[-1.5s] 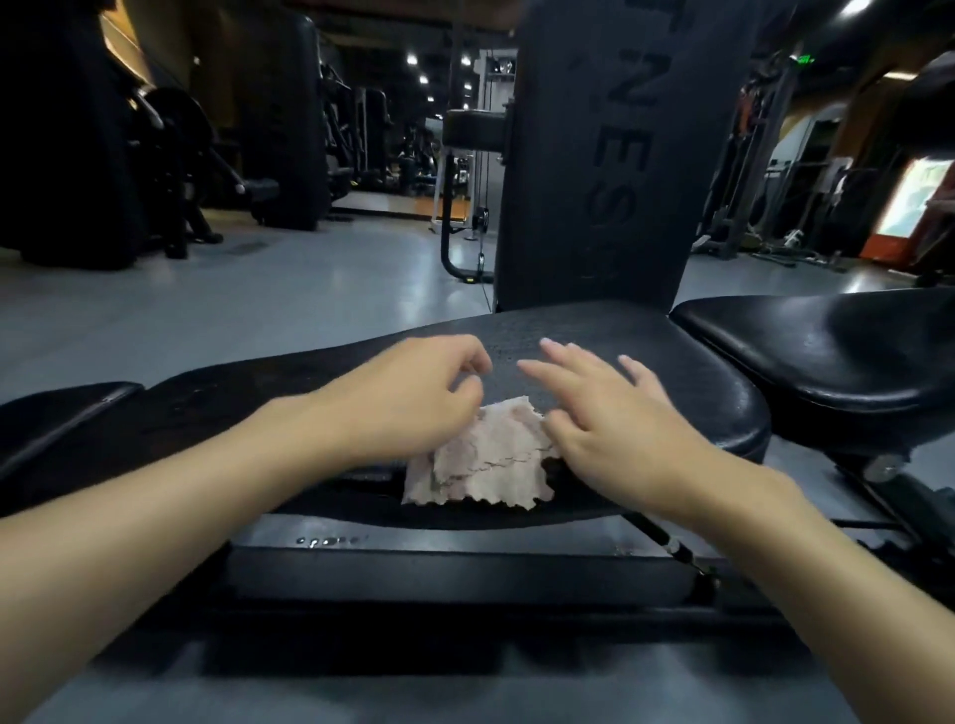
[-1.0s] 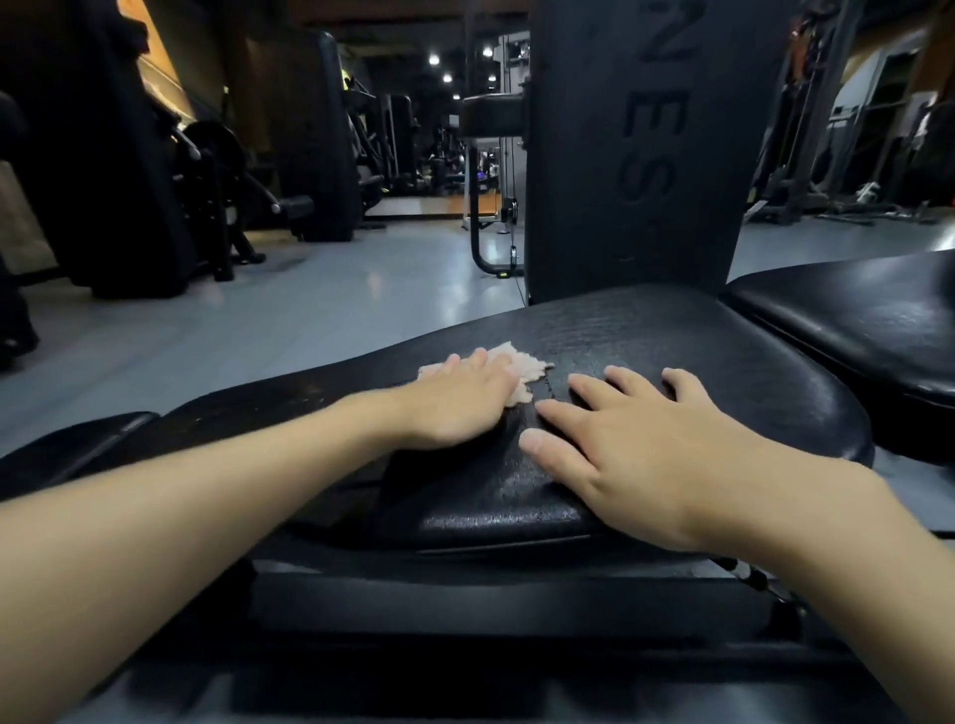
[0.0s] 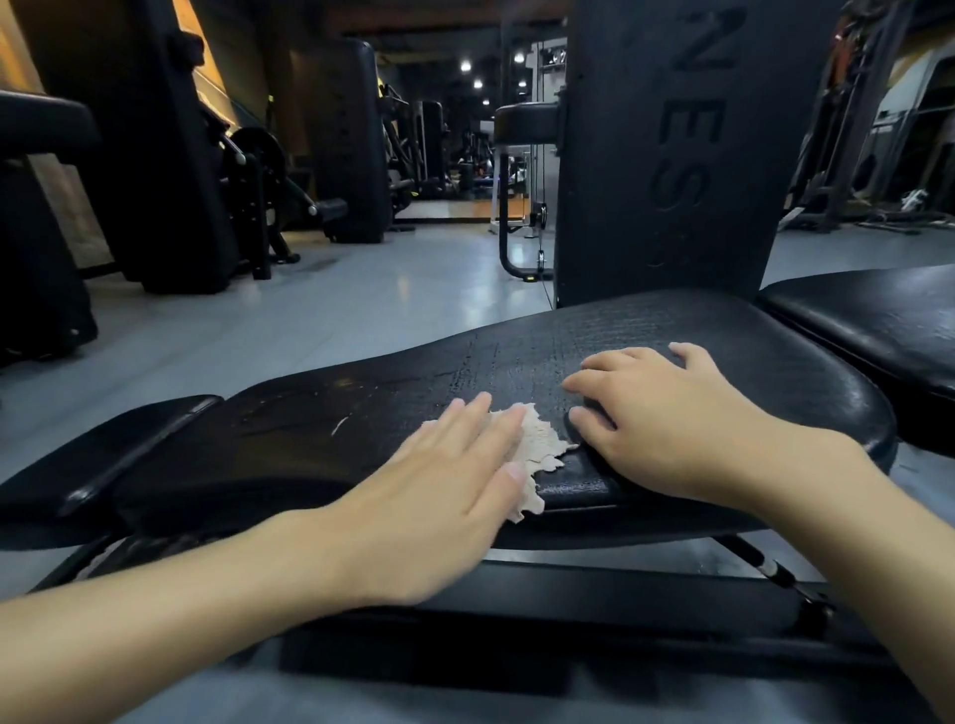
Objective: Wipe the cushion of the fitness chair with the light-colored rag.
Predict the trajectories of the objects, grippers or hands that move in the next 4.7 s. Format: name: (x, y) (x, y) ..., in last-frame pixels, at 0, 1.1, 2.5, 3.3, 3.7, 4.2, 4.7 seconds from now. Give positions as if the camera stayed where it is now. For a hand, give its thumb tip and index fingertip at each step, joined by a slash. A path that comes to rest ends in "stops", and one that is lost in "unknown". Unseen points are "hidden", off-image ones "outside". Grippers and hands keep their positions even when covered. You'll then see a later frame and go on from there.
light-colored rag: (510, 452) (466, 439) (383, 463) (409, 358) (334, 427) (348, 412) (366, 376)
left hand: (513, 467)/(521, 407) (461, 443)/(475, 414) (381, 473)/(395, 416) (414, 362)/(416, 344) (332, 436)/(358, 401) (349, 418)/(363, 385) (368, 381)/(375, 363)
right hand: (566, 399)/(563, 398) (520, 393)/(526, 387) (444, 404)/(448, 406) (367, 392)/(403, 383) (374, 408)/(405, 389) (366, 408)/(386, 386) (363, 407)/(385, 385)

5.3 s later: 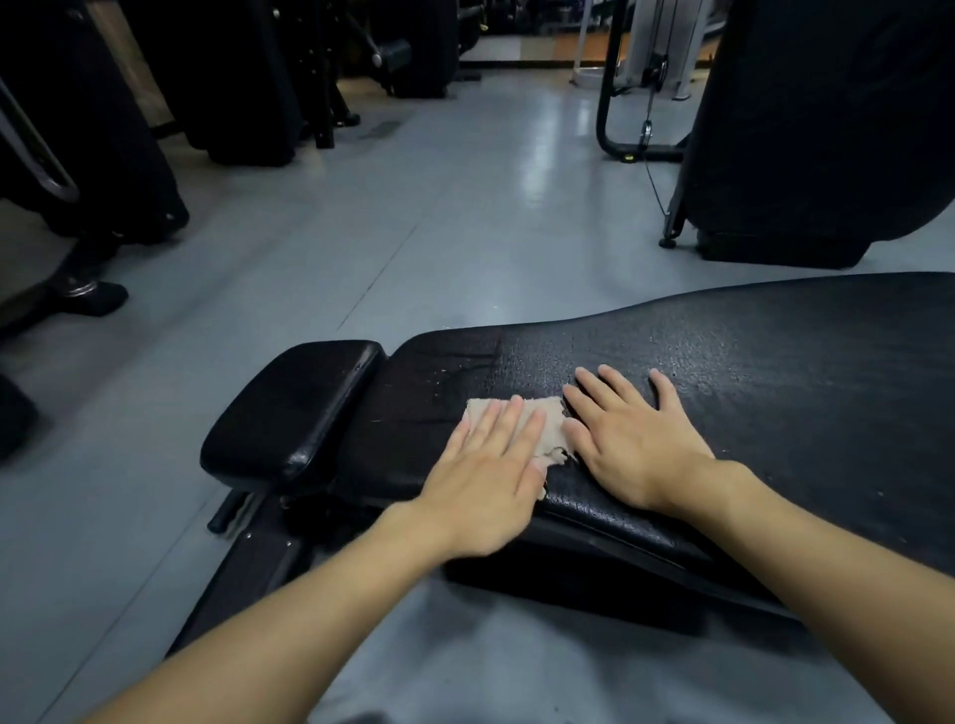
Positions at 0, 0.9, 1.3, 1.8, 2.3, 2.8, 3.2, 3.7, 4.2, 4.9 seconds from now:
light-colored rag: (518, 433) (498, 395) (481, 452) (481, 339) (457, 408) (440, 407) (447, 337) (396, 446) (418, 351) (428, 357)
left hand: (537, 457)/(537, 405) (513, 415)/(513, 373) (498, 471)/(498, 417) (494, 347)/(492, 321) (467, 422)/(470, 381) (452, 429)/(457, 386) (458, 346)/(458, 323) (408, 470)/(417, 424) (430, 362)/(427, 340) (434, 401)/(393, 351)
right hand: (567, 416)/(561, 379) (563, 420)/(559, 376) (539, 413)/(534, 384) (531, 426)/(528, 381) (527, 424)/(524, 382) (502, 429)/(502, 384) (501, 427)/(500, 382) (503, 429)/(500, 384) (505, 426)/(499, 381) (423, 352)/(422, 328)

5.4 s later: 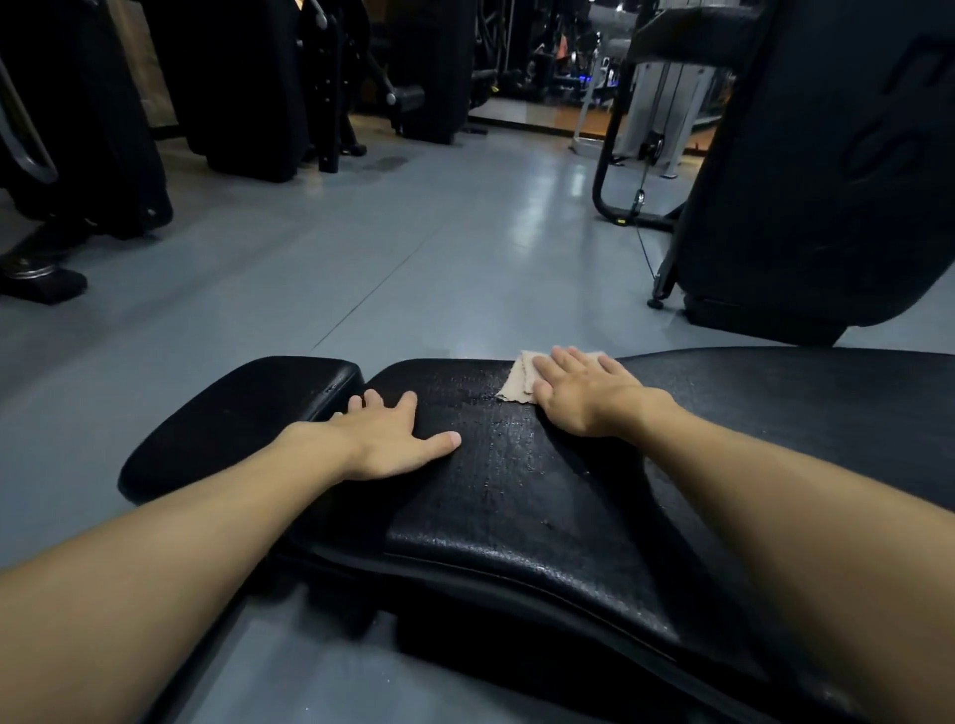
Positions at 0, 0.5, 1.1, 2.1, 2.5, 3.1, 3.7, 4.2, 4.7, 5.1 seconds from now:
light-colored rag: (545, 378) (657, 371) (934, 372) (715, 403) (722, 408) (539, 409) (376, 430) (541, 434) (646, 446) (771, 446)
left hand: (461, 435)/(413, 390) (643, 480)/(594, 401) (718, 510)/(668, 404) (709, 506)/(636, 391) (768, 426)/(759, 388) (560, 423)/(559, 391) (405, 445)/(401, 409) (578, 457)/(566, 414) (592, 417)/(582, 387) (616, 435)/(610, 414)
right hand: (538, 378)/(538, 352) (645, 370)/(632, 351) (911, 365)/(898, 341) (686, 403)/(693, 368) (797, 402)/(778, 374) (642, 430)/(642, 392) (648, 431)/(647, 393) (762, 486)/(761, 431) (690, 429)/(683, 377) (726, 447)/(714, 402)

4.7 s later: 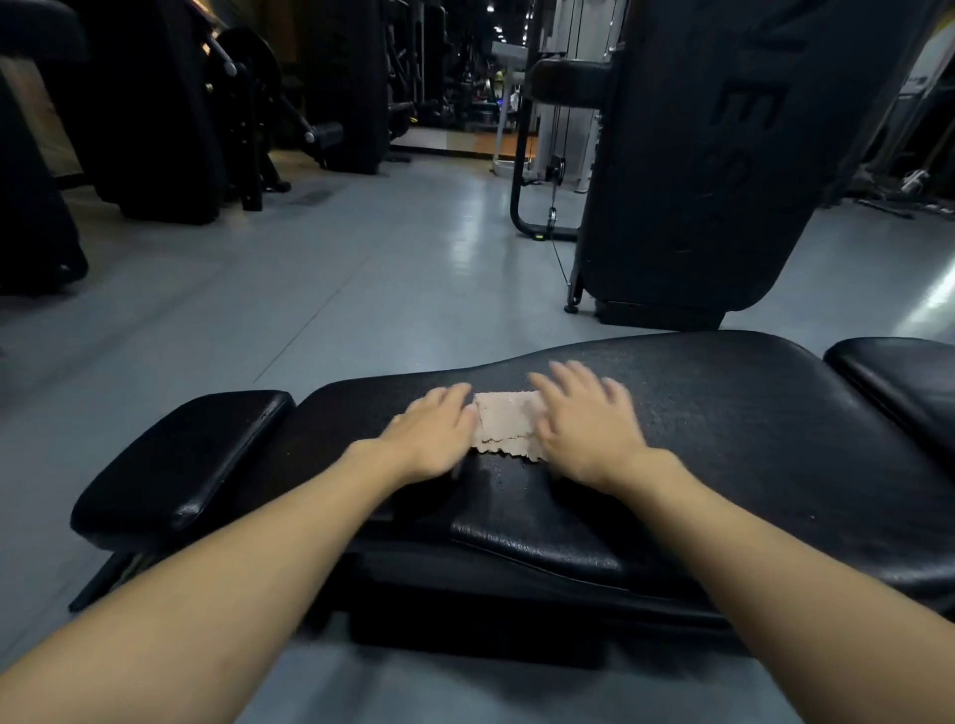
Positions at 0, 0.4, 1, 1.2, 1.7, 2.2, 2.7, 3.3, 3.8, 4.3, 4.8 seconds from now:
light-colored rag: (510, 422) (600, 410) (842, 428) (824, 442) (566, 446) (488, 449) (365, 451) (281, 487) (383, 495) (429, 511) (597, 525)
left hand: (468, 406)/(466, 385) (486, 417)/(490, 404) (577, 434)/(600, 423) (570, 436)/(602, 421) (443, 433)/(472, 425) (496, 460)/(504, 424) (395, 460)/(399, 426) (311, 498)/(298, 462) (382, 511)/(368, 462) (386, 480)/(386, 450) (513, 463)/(535, 436)
right hand: (535, 404)/(534, 368) (566, 415)/(565, 384) (787, 423)/(809, 393) (798, 443)/(814, 405) (525, 461)/(546, 414) (531, 438)/(532, 403) (503, 451)/(516, 415) (497, 458)/(514, 417) (523, 449)/(528, 417) (431, 473)/(427, 432) (585, 544)/(591, 500)

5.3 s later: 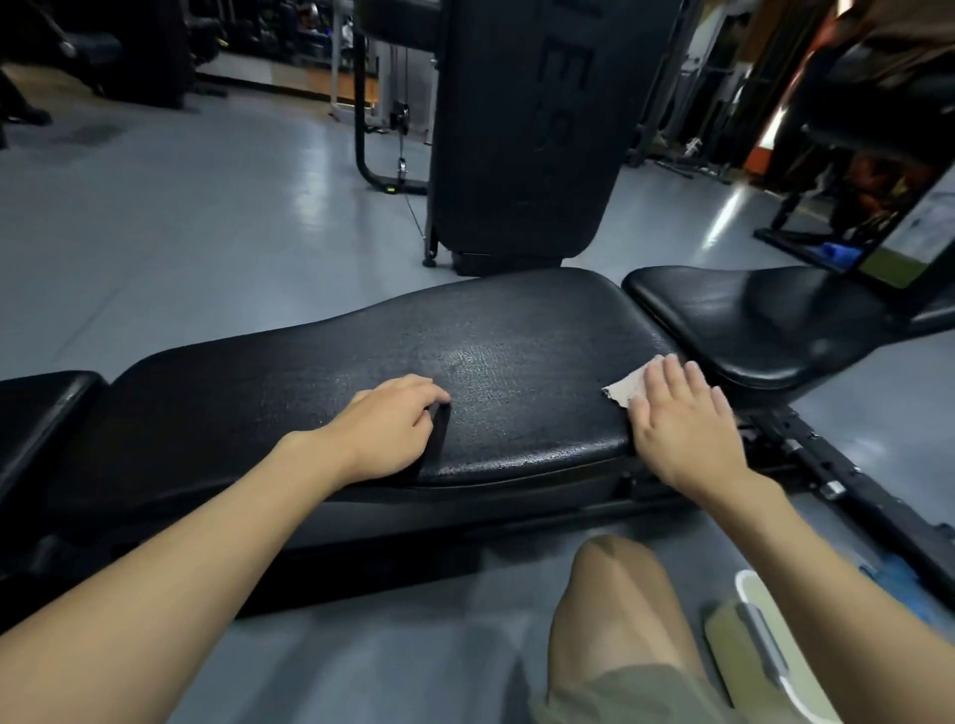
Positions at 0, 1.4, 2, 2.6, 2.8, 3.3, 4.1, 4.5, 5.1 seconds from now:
light-colored rag: (651, 388) (157, 500) (198, 491) (307, 474) (403, 474) (487, 471) (532, 447) (619, 431) (686, 391)
left hand: (422, 405)/(451, 392) (136, 544)/(156, 458) (179, 529)/(193, 448) (281, 504)/(306, 429) (366, 497)/(404, 425) (444, 500)/(485, 426) (418, 435)/(426, 383) (464, 388)/(463, 366) (504, 390)/(475, 370)
right hand: (643, 394)/(656, 367) (309, 435)/(318, 413) (362, 401)/(363, 380) (461, 386)/(458, 362) (496, 377)/(488, 357) (547, 347)/(543, 367) (466, 457)/(496, 413) (579, 441)/(589, 394) (677, 396)/(700, 376)

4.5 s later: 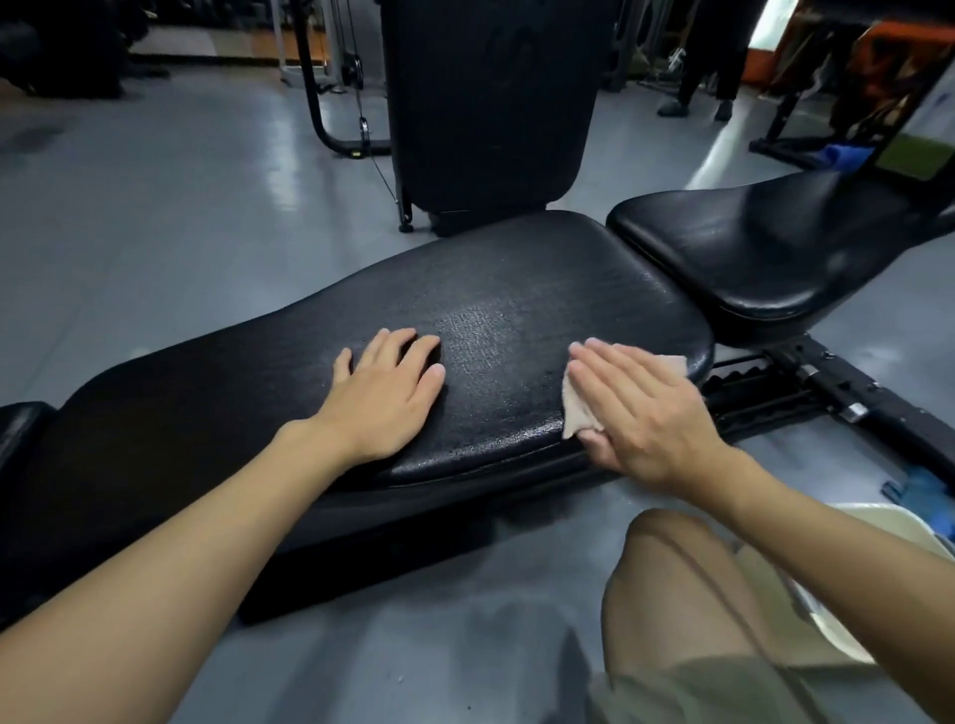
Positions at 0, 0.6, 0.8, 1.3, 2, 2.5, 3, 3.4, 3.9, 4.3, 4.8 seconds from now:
light-colored rag: (615, 391) (687, 335) (683, 334) (652, 284) (612, 255) (597, 243) (556, 216) (522, 215) (485, 233) (396, 257) (328, 295)
left hand: (437, 366)/(435, 340) (481, 362)/(448, 343) (517, 340)/(508, 305) (547, 307)/(523, 257) (504, 314)/(501, 227) (510, 295)/(497, 230) (470, 290)/(453, 217) (463, 277)/(422, 231) (376, 307)/(339, 273) (344, 321)/(305, 289) (262, 363)/(231, 314)
right hand: (570, 409)/(577, 353) (676, 342)/(702, 315) (667, 345)/(696, 316) (640, 296)/(658, 293) (577, 269)/(619, 249) (549, 249)/(611, 234) (528, 217)/(555, 219) (486, 212)/(502, 241) (458, 231)/(472, 249) (354, 260)/(373, 278) (288, 300)/(308, 307)

